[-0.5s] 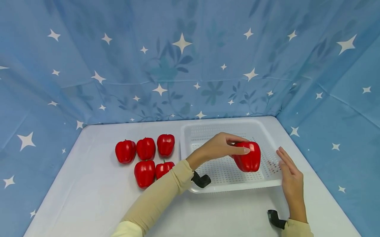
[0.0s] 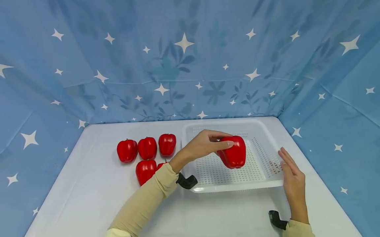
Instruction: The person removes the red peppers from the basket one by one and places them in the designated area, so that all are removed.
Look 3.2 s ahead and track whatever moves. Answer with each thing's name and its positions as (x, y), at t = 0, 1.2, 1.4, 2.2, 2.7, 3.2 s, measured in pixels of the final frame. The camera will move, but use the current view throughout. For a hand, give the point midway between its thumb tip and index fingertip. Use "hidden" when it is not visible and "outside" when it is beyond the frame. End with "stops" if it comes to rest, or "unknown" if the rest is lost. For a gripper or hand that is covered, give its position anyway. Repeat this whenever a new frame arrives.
red bell pepper: (233, 152) (179, 147) (172, 149) (131, 156) (118, 168) (123, 175)
left hand: (235, 143) (179, 138) (171, 139) (127, 147) (114, 160) (121, 167)

